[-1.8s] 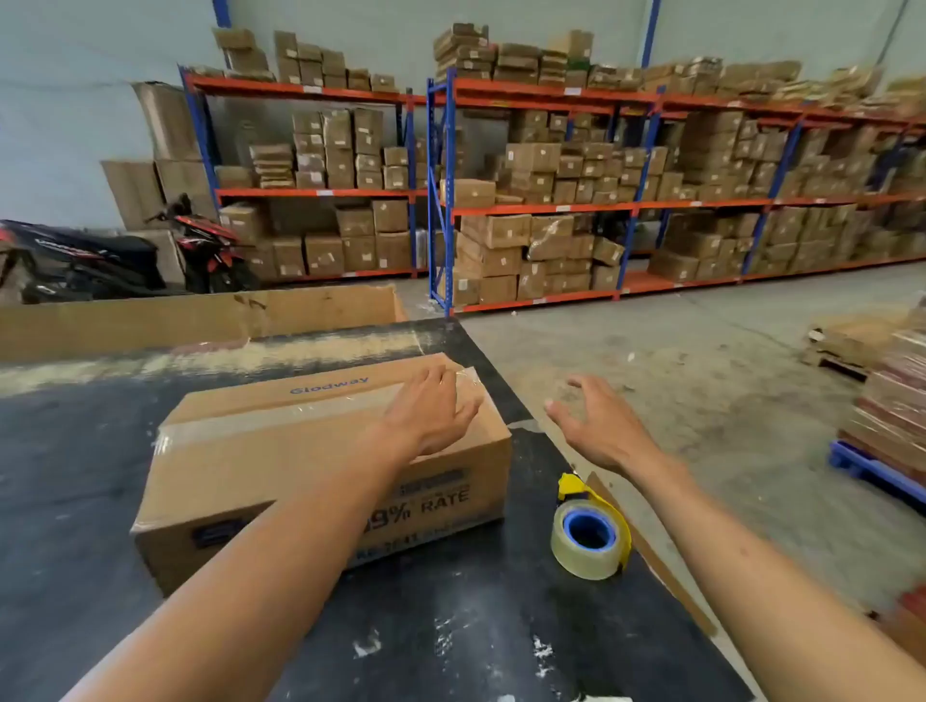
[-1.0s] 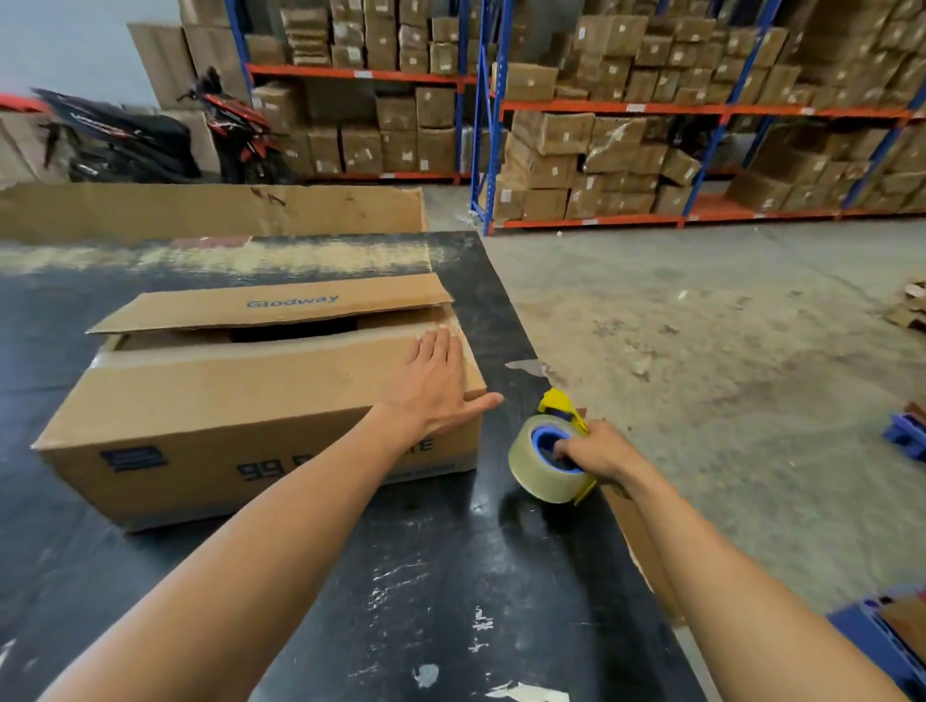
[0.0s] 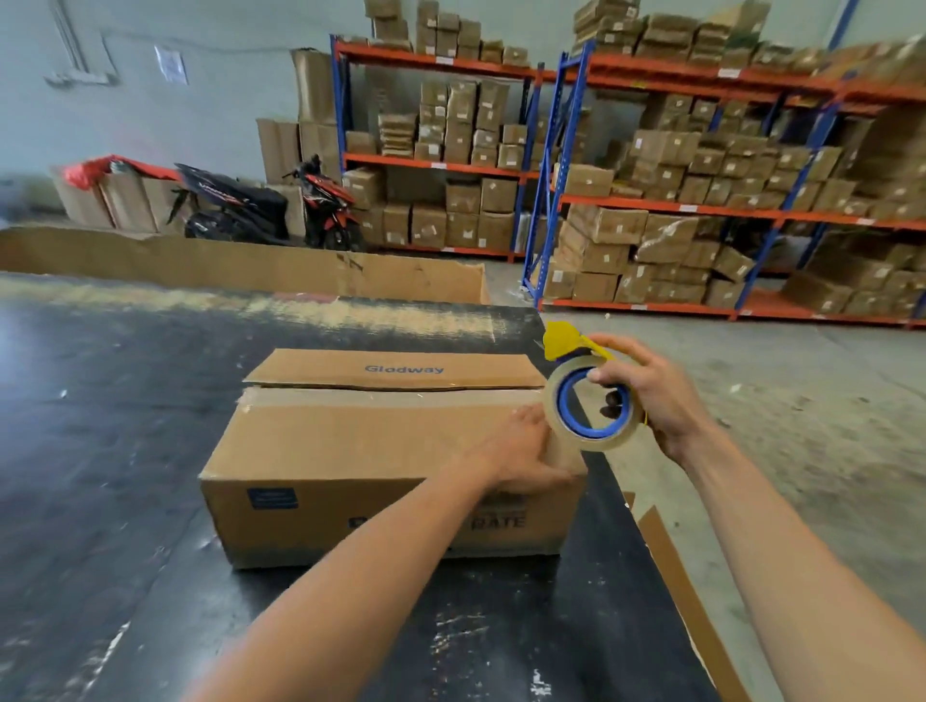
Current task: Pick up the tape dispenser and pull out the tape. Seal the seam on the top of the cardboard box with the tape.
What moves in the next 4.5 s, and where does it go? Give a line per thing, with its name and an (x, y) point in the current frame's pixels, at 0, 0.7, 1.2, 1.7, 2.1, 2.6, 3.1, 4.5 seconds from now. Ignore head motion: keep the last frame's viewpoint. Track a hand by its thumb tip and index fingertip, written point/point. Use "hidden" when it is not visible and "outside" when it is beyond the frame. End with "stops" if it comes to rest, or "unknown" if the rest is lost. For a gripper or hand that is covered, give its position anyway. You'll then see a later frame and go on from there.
yellow and blue tape dispenser with clear tape: (590, 391) (367, 392) (322, 341) (345, 366) (341, 372) (336, 373) (339, 370) (412, 375)
left hand: (577, 469)/(555, 414) (314, 329)/(347, 368) (272, 337)/(280, 324) (253, 375)/(245, 369) (252, 392)/(242, 394) (231, 415)/(235, 410) (285, 391)/(274, 370) (374, 419)/(365, 386)
right hand: (592, 378)/(586, 342) (394, 408)/(383, 348) (338, 356)/(327, 305) (336, 372)/(318, 350) (321, 375)/(300, 359) (317, 377)/(298, 364) (315, 374)/(297, 362) (394, 382)/(378, 368)

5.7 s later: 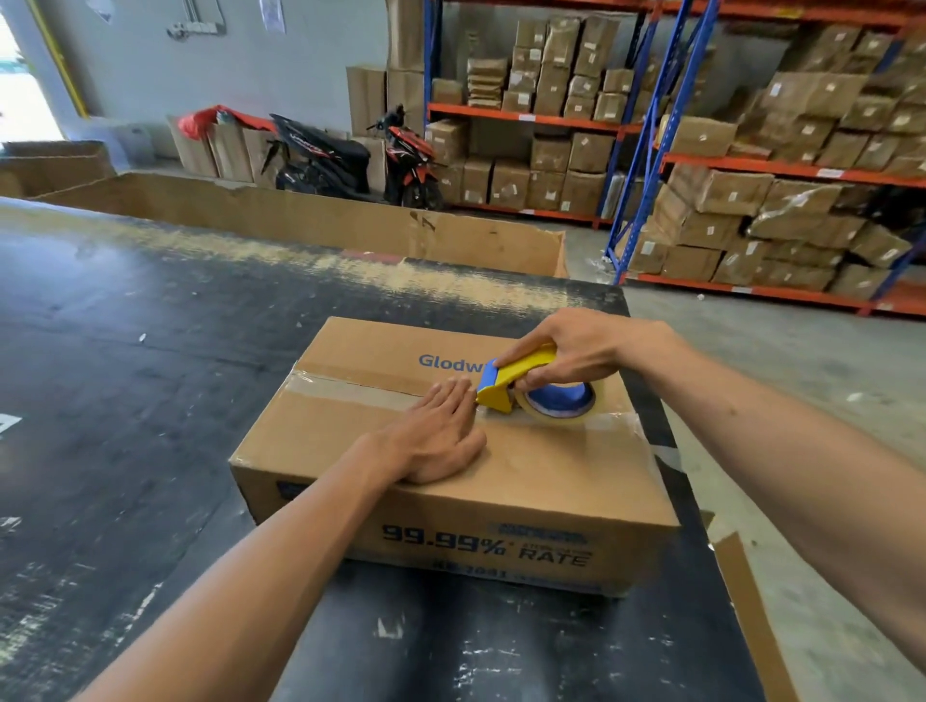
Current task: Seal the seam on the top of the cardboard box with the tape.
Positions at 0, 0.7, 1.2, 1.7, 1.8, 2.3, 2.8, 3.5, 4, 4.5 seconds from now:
brown Glodway cardboard box: (460, 452) (460, 452) (460, 452) (460, 452) (460, 452) (460, 452) (460, 452) (430, 429) (464, 440) (453, 457)
yellow and blue tape dispenser with clear tape: (544, 382) (617, 390) (573, 390) (664, 411) (663, 411) (679, 418) (648, 443) (705, 405) (581, 392) (551, 435)
left hand: (482, 427)/(475, 382) (597, 469)/(533, 384) (538, 465)/(498, 384) (538, 465)/(498, 383) (549, 470)/(510, 382) (621, 466)/(577, 387) (617, 468)/(578, 389) (587, 453)/(571, 415) (534, 496)/(539, 430) (502, 525)/(524, 463)
right hand: (514, 383)/(490, 362) (583, 387)/(558, 369) (537, 387)/(516, 365) (640, 412)/(613, 375) (637, 414)/(610, 376) (665, 422)/(638, 381) (637, 465)/(603, 437) (683, 393)/(678, 353) (559, 375)/(567, 327) (534, 418)/(548, 364)

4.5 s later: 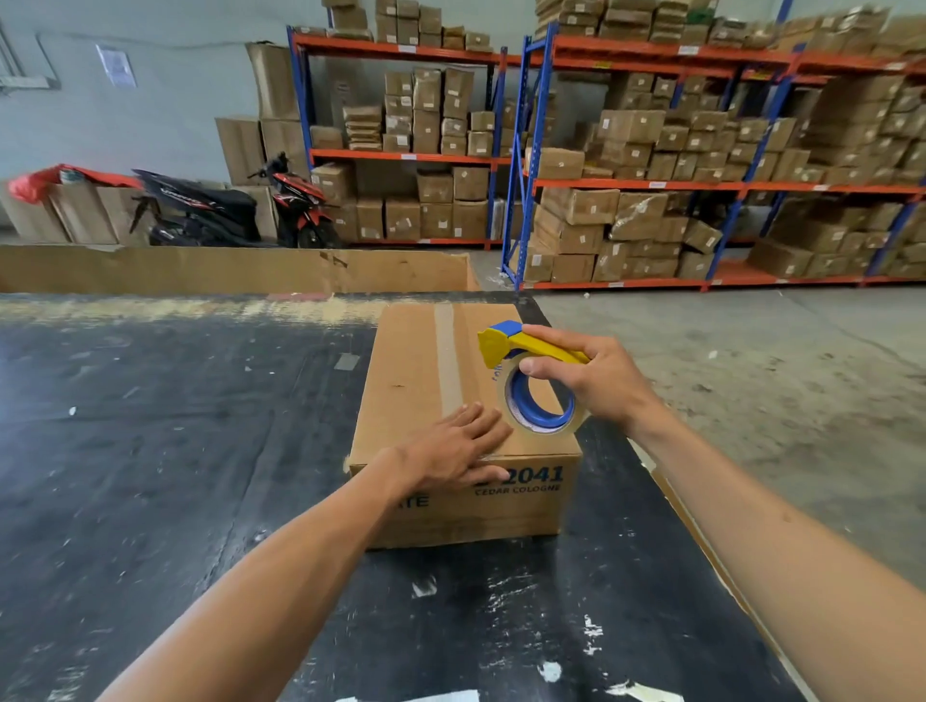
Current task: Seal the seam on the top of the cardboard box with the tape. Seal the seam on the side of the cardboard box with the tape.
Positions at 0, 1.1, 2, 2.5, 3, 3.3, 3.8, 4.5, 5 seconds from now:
yellow and blue tape dispenser with clear tape: (535, 376) (543, 421) (481, 448) (462, 449) (459, 449) (456, 448) (505, 439) (503, 445) (556, 444)
left hand: (505, 467)/(507, 422) (460, 380)/(469, 400) (365, 449)/(351, 432) (361, 453)/(336, 436) (364, 412)/(362, 381) (399, 425)/(404, 407) (409, 428)/(406, 403) (446, 465)/(450, 415) (447, 464)/(450, 410)
right hand: (523, 366)/(522, 330) (537, 442)/(523, 390) (473, 463)/(438, 430) (448, 464)/(416, 429) (445, 462)/(414, 430) (440, 462)/(410, 427) (494, 462)/(459, 418) (499, 466)/(453, 432) (568, 478)/(526, 451)

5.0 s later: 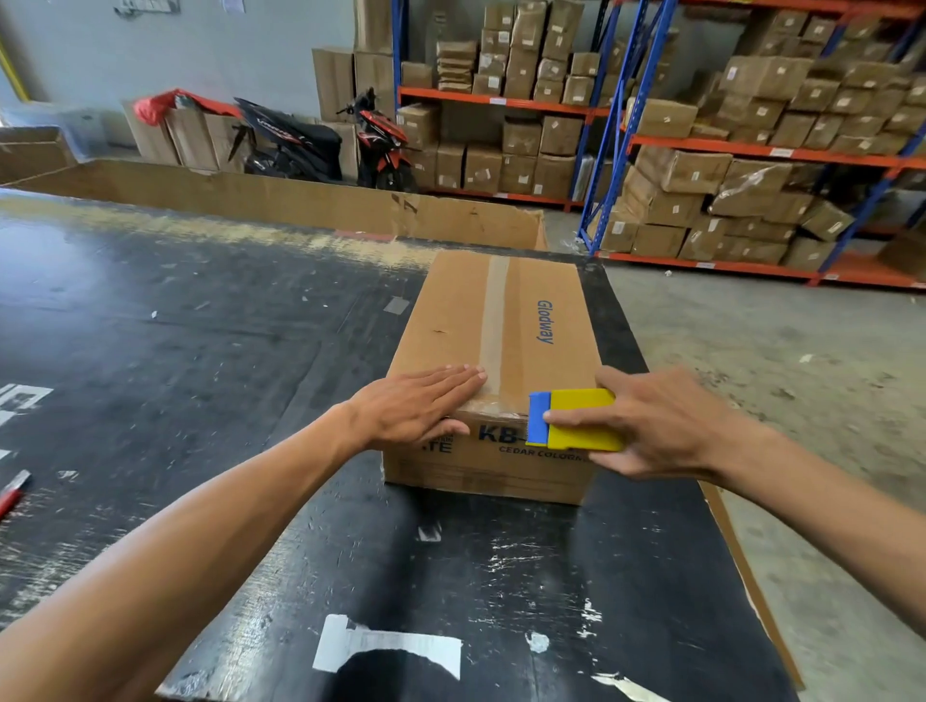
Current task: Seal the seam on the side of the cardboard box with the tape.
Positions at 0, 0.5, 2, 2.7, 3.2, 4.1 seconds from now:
yellow and blue tape dispenser with clear tape: (582, 420) (580, 413) (694, 429) (698, 439) (660, 440) (681, 371)
left hand: (466, 420)/(480, 367) (510, 423)/(523, 381) (559, 423)/(563, 375) (588, 430)/(581, 390) (598, 427)/(589, 383) (547, 442)/(545, 412)
right hand: (587, 458)/(549, 422) (575, 444)/(532, 406) (692, 459)/(651, 418) (709, 477)/(666, 434) (668, 468)/(643, 438) (666, 371)/(665, 330)

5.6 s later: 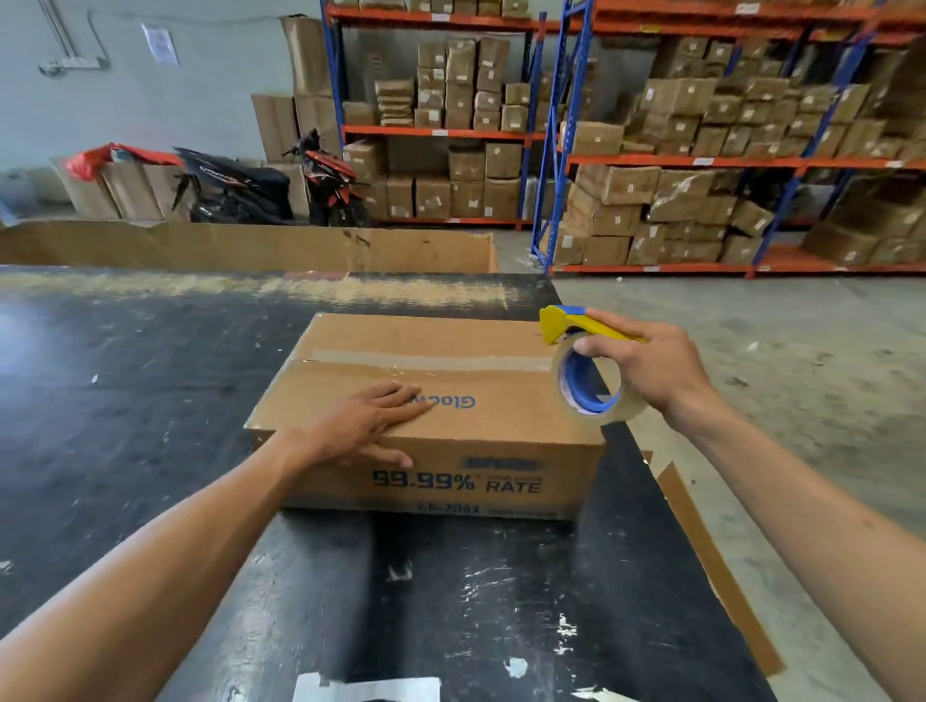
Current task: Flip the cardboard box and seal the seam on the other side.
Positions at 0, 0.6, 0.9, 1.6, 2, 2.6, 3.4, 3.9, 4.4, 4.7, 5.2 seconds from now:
brown Glodway cardboard box: (431, 412) (405, 411) (442, 394) (433, 404) (424, 406) stops
yellow and blue tape dispenser with clear tape: (593, 365) (613, 358) (589, 363) (558, 380) (529, 398) (524, 359) (451, 401) (442, 420) (437, 434) (432, 433) (428, 434)
left hand: (414, 461)/(429, 396) (586, 429)/(524, 383) (504, 459)/(497, 393) (431, 457)/(442, 391) (458, 465)/(465, 399) (395, 320)/(441, 356) (389, 409)/(406, 401) (361, 420)/(373, 419) (321, 451)/(304, 434) (323, 445)/(306, 439) (362, 458)/(370, 414)
right hand: (577, 342)/(581, 311) (599, 329)/(611, 303) (580, 336)/(591, 314) (554, 351)/(561, 331) (519, 378)/(525, 347) (516, 388)/(516, 323) (454, 433)/(429, 375) (450, 454)/(415, 397) (441, 469)/(406, 432) (432, 466)/(394, 427) (421, 461)/(389, 421)

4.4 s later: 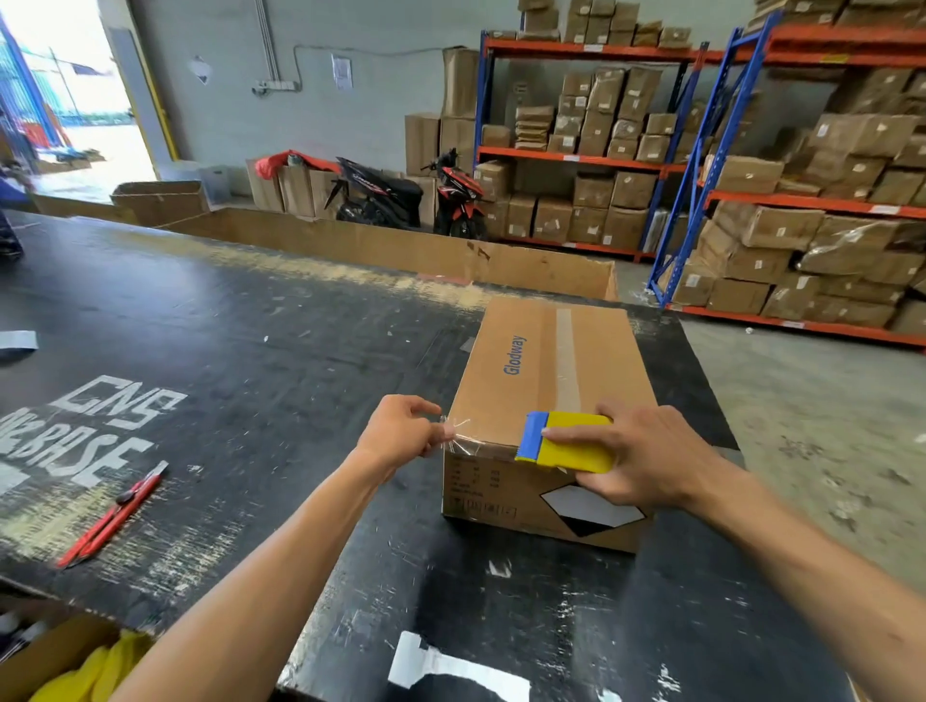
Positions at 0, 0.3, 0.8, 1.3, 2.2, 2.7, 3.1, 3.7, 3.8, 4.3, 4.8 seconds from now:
yellow and blue tape dispenser with clear tape: (573, 441) (567, 440) (563, 440) (556, 438) (619, 455) (616, 455) (668, 455) (661, 455) (661, 460) (720, 465) (736, 479)
left hand: (454, 433)/(439, 415) (456, 429)/(440, 420) (489, 449)/(501, 411) (490, 446)/(504, 406) (493, 446)/(499, 410) (542, 454)/(557, 412) (543, 456)/(555, 410) (592, 465)/(603, 423) (590, 466)/(602, 423) (599, 469)/(606, 420) (633, 472)/(642, 426)
right hand: (574, 476)/(542, 433) (563, 471)/(532, 426) (553, 464)/(526, 420) (547, 459)/(519, 418) (637, 498)/(594, 459) (629, 497)/(588, 459) (669, 492)/(628, 447) (674, 497)/(628, 452) (673, 498)/(629, 456) (728, 501)/(684, 463) (742, 512)/(699, 457)

